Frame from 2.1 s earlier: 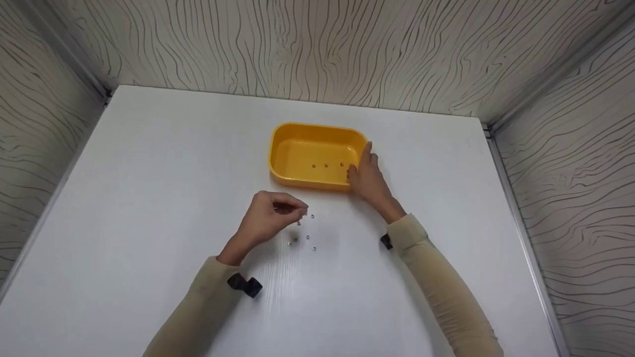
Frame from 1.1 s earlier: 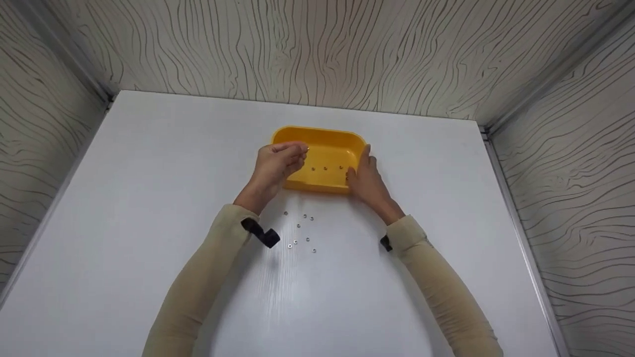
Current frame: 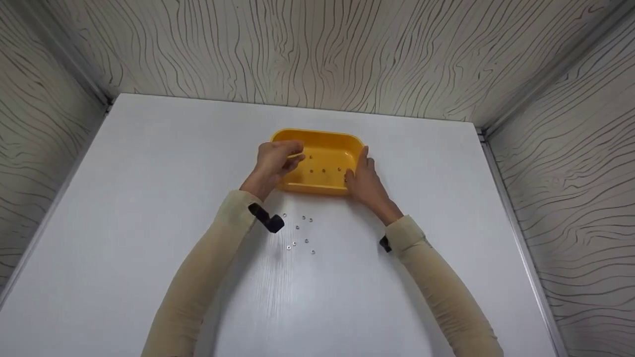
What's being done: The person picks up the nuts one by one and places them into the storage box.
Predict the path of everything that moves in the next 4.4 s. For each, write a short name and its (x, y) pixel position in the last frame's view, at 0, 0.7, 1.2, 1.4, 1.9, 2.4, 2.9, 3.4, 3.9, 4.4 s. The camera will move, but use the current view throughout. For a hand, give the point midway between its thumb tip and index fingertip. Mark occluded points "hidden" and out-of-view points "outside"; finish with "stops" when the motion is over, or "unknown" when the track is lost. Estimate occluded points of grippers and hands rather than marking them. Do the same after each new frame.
small metal nut: (289, 248) (289, 248) hidden hidden hidden hidden hidden hidden (310, 234) (314, 201)
left hand: (311, 155) (309, 223) (294, 254) (291, 256) (290, 254) (291, 255) (292, 257) (297, 265) (316, 248) (322, 209)

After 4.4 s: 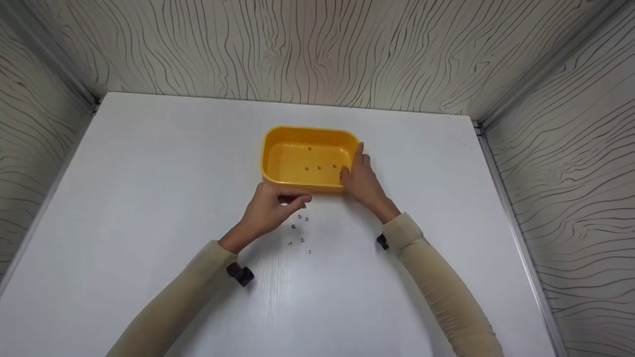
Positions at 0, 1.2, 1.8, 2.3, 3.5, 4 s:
small metal nut: (310, 199) (305, 150) (307, 162) stops
left hand: (318, 207) (311, 154) (304, 156) (305, 190) (282, 224) (280, 225)

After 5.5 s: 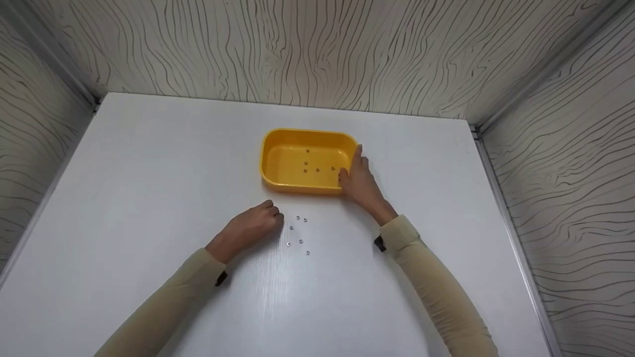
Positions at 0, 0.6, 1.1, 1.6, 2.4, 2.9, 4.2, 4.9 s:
small metal nut: hidden (292, 210) (297, 187) (299, 163) (297, 150) (297, 162) stops
left hand: (280, 225) (296, 222) (304, 196) (306, 170) (304, 155) (302, 155) (301, 236) (291, 252)

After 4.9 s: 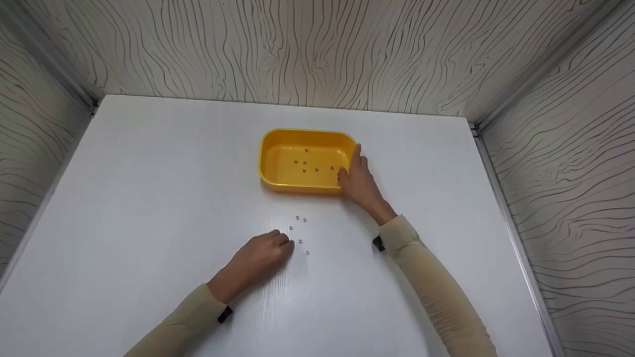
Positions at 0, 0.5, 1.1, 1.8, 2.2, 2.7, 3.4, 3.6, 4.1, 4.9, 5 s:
small metal nut: hidden hidden hidden hidden (303, 245) (304, 226) (292, 173) (291, 156) (295, 143) (298, 165) (298, 165)
left hand: (292, 253) (290, 254) (291, 252) (295, 255) (309, 257) (314, 232) (299, 179) (298, 160) (302, 148) stops

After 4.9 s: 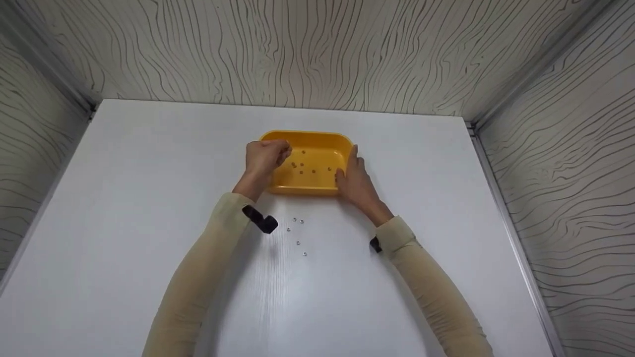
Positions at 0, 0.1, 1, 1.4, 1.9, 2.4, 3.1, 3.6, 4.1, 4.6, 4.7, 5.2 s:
small metal nut: (305, 254) (305, 254) (305, 254) hidden hidden hidden hidden hidden hidden (319, 239) (320, 236) (318, 199)
left hand: (297, 154) (297, 154) (322, 227) (313, 257) (307, 262) (307, 261) (306, 261) (307, 265) (319, 267) (325, 250) (326, 246) (326, 204)

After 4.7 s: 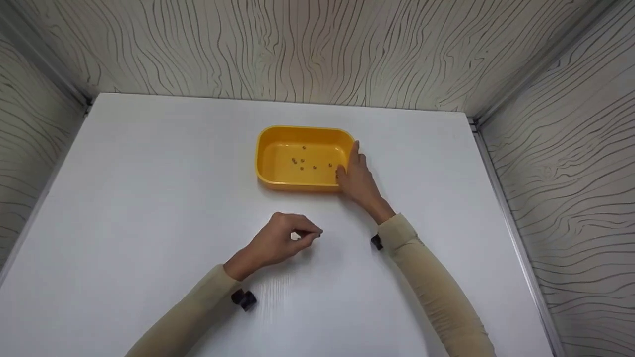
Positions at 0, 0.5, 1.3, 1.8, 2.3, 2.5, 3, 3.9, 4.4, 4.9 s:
small metal nut: (320, 233) (319, 197) (306, 154) (300, 150) (322, 150) stops
left hand: (327, 244) (328, 202) (310, 155) (302, 151) (314, 176) (318, 204) (309, 241) (302, 250) (299, 252) (295, 246)

